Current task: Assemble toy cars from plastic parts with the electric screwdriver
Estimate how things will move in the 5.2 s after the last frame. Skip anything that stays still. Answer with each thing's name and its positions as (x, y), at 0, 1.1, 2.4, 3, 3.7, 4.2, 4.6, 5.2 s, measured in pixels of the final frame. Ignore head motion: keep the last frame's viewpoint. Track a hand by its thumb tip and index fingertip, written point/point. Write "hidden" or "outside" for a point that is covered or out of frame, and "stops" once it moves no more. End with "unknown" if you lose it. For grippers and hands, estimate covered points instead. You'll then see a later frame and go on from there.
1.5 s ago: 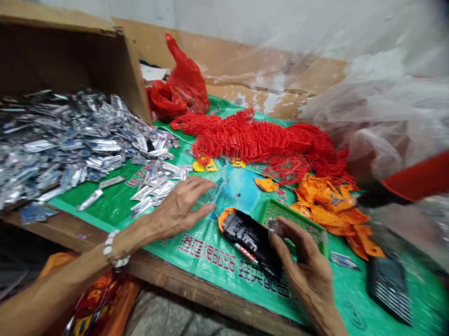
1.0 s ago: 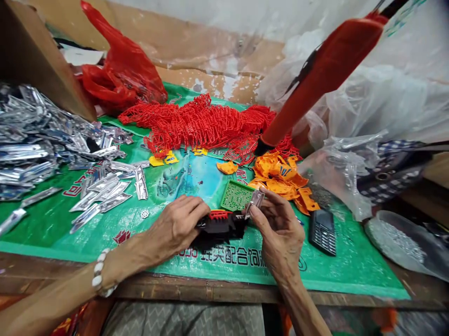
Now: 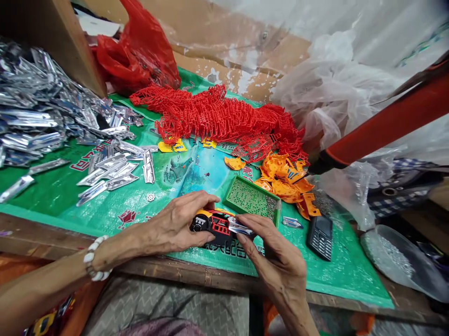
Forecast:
silver side trim piece: (239, 227) (214, 223) (217, 217) (221, 221) (222, 225) (222, 231) (221, 230) (219, 234)
left hand: (212, 232)/(220, 207) (213, 232)/(219, 219) (221, 226)/(220, 216) (221, 224)/(221, 218) (218, 236)/(221, 216) (223, 243)/(223, 223) (220, 242)/(223, 223) (219, 256)/(231, 217)
right hand: (242, 235)/(238, 221) (222, 222)/(210, 214) (224, 221)/(219, 220) (231, 225)/(226, 223) (233, 230)/(227, 225) (232, 230)/(224, 228) (231, 231)/(224, 229) (227, 236)/(221, 230)

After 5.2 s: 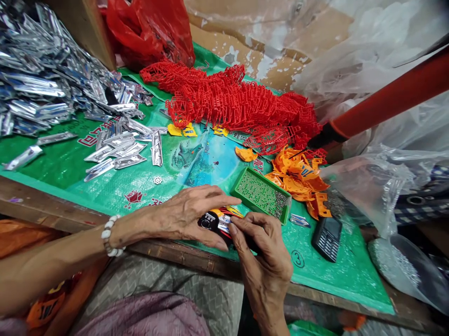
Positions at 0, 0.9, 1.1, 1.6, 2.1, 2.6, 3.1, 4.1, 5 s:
black and orange toy car: (223, 224) (232, 223) (237, 221) (238, 215) (240, 214) stops
silver side trim piece: (225, 224) (232, 218) (235, 215) (240, 212) stops
red electric screwdriver: (389, 101) (389, 101) (389, 101) (389, 101) (389, 101) outside hidden (426, 113) (395, 116)
left hand: (223, 245)/(239, 208) (229, 225)/(238, 204) (231, 217)/(242, 210) (219, 204)/(237, 208) (229, 211)/(238, 210) (227, 210)/(236, 209) stops
right hand: (233, 227)/(229, 220) (237, 227)/(239, 216) (239, 222)/(249, 205) (238, 218)/(253, 198) (278, 208)/(291, 191) (400, 100)/outside (397, 95)/(380, 99) (321, 134)/(342, 117) (307, 132)/(332, 117)

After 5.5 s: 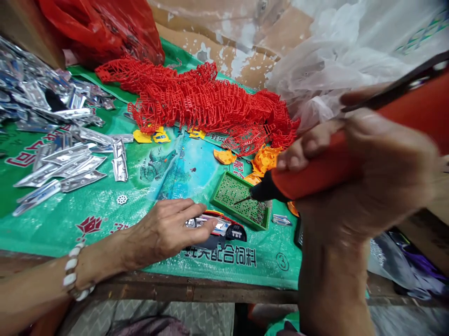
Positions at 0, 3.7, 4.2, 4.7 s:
left hand: (206, 229)/(213, 227) (207, 229)/(217, 227) (204, 225)/(218, 225) (215, 243)/(222, 231)

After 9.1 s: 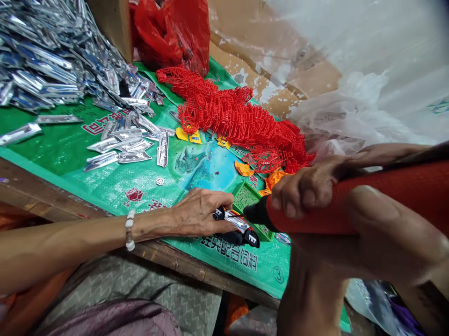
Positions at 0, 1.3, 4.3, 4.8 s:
black and orange toy car: (236, 229) (232, 215) hidden hidden
silver side trim piece: (236, 221) (232, 211) hidden hidden
red electric screwdriver: (361, 201) (444, 135) stops
left hand: (239, 228)/(225, 218) (234, 218)/(236, 197) unknown

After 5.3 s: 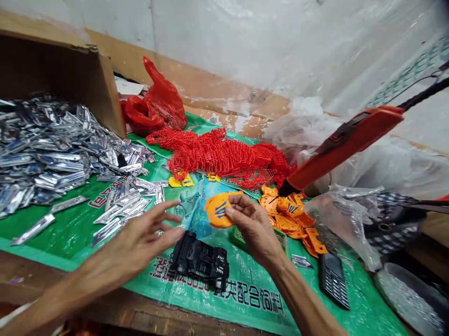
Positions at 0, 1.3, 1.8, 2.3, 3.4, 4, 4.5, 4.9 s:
orange car hood with blue stripes: (222, 210) (194, 196) (211, 213) (206, 196) (269, 221) (256, 305) stops
red plastic roll cage frame: hidden (218, 186) (216, 195) hidden (224, 220) (188, 220) (240, 269) (229, 258)
left hand: (194, 228)/(189, 203) (200, 194)/(198, 190) (214, 213)/(213, 213) (211, 194)/(208, 199) (239, 241)/(236, 218) (190, 223)/(189, 189) outside/(252, 266) (215, 291)/(224, 246)
right hand: (224, 207)/(223, 203) (234, 175)/(231, 186) (221, 198)/(219, 209) (205, 206)/(216, 194) (276, 221)/(282, 212) (250, 276)/(243, 266) (239, 281)/(249, 257) (244, 255)/(252, 241)

